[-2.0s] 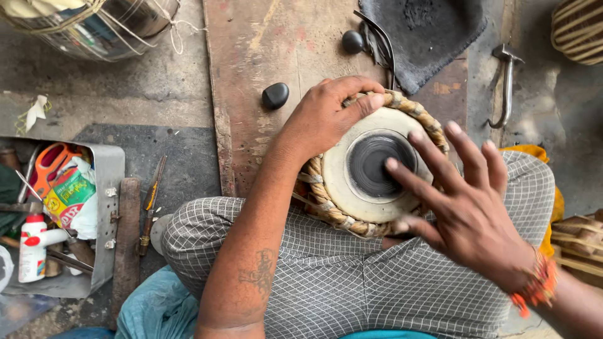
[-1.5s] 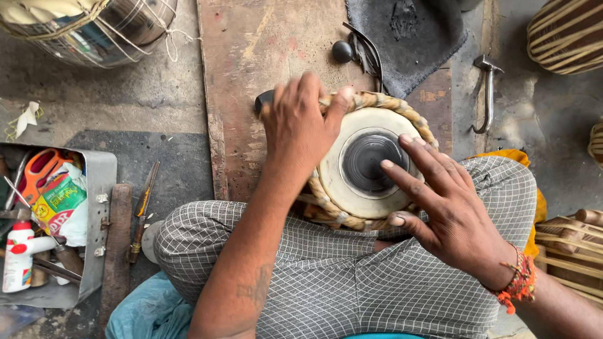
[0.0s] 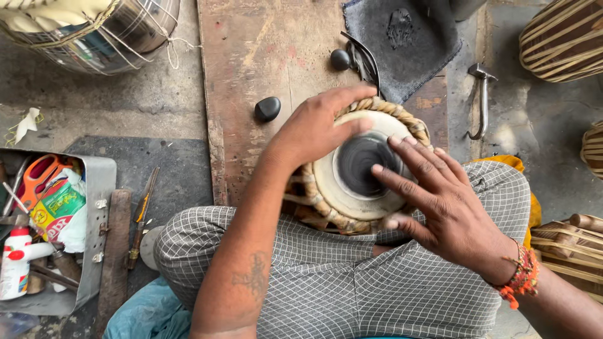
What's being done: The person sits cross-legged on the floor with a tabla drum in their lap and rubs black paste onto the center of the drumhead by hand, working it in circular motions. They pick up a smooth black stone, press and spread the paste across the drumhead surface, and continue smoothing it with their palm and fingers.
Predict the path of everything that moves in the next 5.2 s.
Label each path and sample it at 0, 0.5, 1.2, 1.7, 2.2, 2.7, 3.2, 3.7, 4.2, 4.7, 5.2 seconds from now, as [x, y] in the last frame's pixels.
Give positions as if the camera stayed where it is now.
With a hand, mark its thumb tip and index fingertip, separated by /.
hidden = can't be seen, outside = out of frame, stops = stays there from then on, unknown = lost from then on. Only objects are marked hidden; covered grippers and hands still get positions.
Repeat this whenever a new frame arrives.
left hand: [374, 117]/[370, 82] [370, 112]/[370, 96] [348, 100]/[343, 95] [360, 103]/[361, 89] [360, 101]/[350, 101] [359, 100]/[350, 102] [341, 94]/[327, 103] [366, 106]/[364, 94] [363, 106]/[359, 100] [363, 105]/[357, 100] [368, 103]/[355, 76]
right hand: [387, 228]/[376, 172] [379, 228]/[372, 169] [379, 210]/[374, 158] [371, 225]/[358, 172] [365, 223]/[356, 168] [362, 215]/[356, 163] [365, 207]/[363, 154] [370, 236]/[360, 176] [367, 238]/[360, 176] [363, 227]/[359, 170] [383, 229]/[374, 174]

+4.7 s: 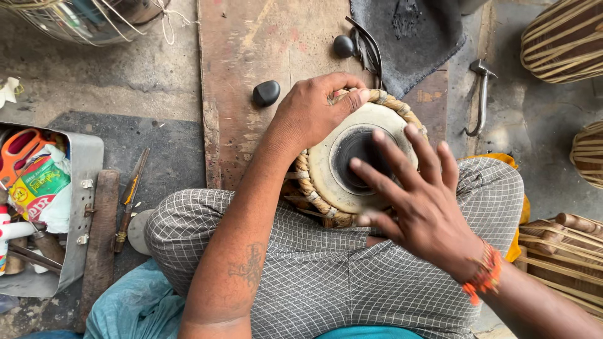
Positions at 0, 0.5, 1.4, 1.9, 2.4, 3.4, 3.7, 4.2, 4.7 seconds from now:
left hand: [366, 95]/[359, 90] [372, 93]/[359, 64] [369, 95]/[371, 81] [363, 87]/[355, 84] [373, 101]/[367, 73] [349, 91]/[335, 97] [365, 89]/[344, 72] [374, 104]/[368, 94] [345, 86]/[324, 102]
right hand: [360, 218]/[359, 160] [381, 220]/[374, 165] [367, 212]/[358, 161] [383, 195]/[384, 149] [374, 225]/[368, 173] [383, 198]/[385, 151] [386, 205]/[378, 157] [370, 207]/[364, 158] [388, 192]/[386, 150]

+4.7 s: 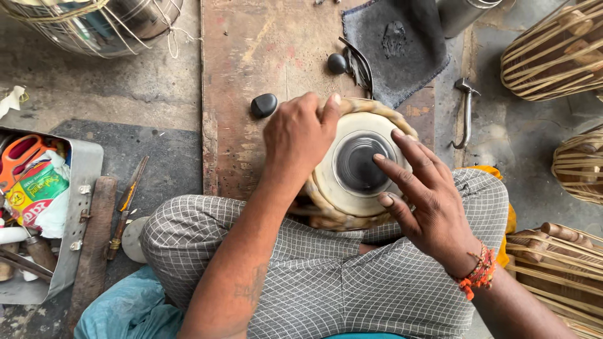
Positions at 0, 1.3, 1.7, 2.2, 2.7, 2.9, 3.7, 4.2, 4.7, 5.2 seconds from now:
small tabla drum with black center and braided rim: [361, 164] [369, 160] [371, 163] [372, 166] [365, 153] [362, 151] [363, 160] [360, 165] stops
left hand: [339, 99]/[319, 114] [346, 103]/[335, 99] [372, 108]/[368, 87] [366, 108]/[358, 110] [342, 93]/[326, 100] [334, 94]/[307, 98] [356, 103]/[355, 96] [336, 104]/[315, 108] [355, 115]/[351, 95] [354, 113]/[351, 96]
right hand: [379, 197]/[376, 158] [383, 190]/[384, 149] [375, 212]/[369, 165] [366, 214]/[362, 161] [378, 192]/[380, 150] [378, 196]/[378, 151] [361, 207]/[353, 154] [375, 198]/[376, 154] [359, 226]/[350, 175] [356, 209]/[350, 157]

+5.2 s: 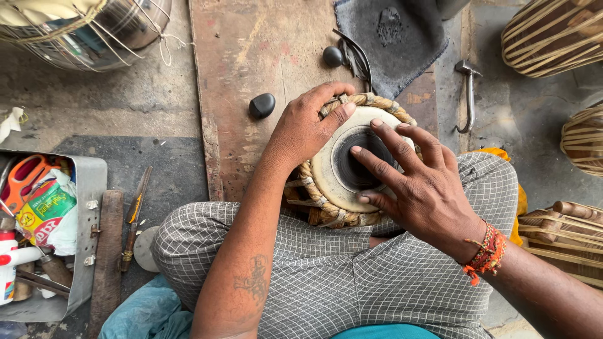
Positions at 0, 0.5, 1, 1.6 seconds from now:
left hand: [354, 107]/[350, 89] [340, 97]/[324, 98] [350, 100]/[348, 85] [348, 105]/[350, 92]
right hand: [364, 204]/[354, 152] [382, 189]/[380, 148] [377, 183]/[373, 145] [377, 218]/[371, 159]

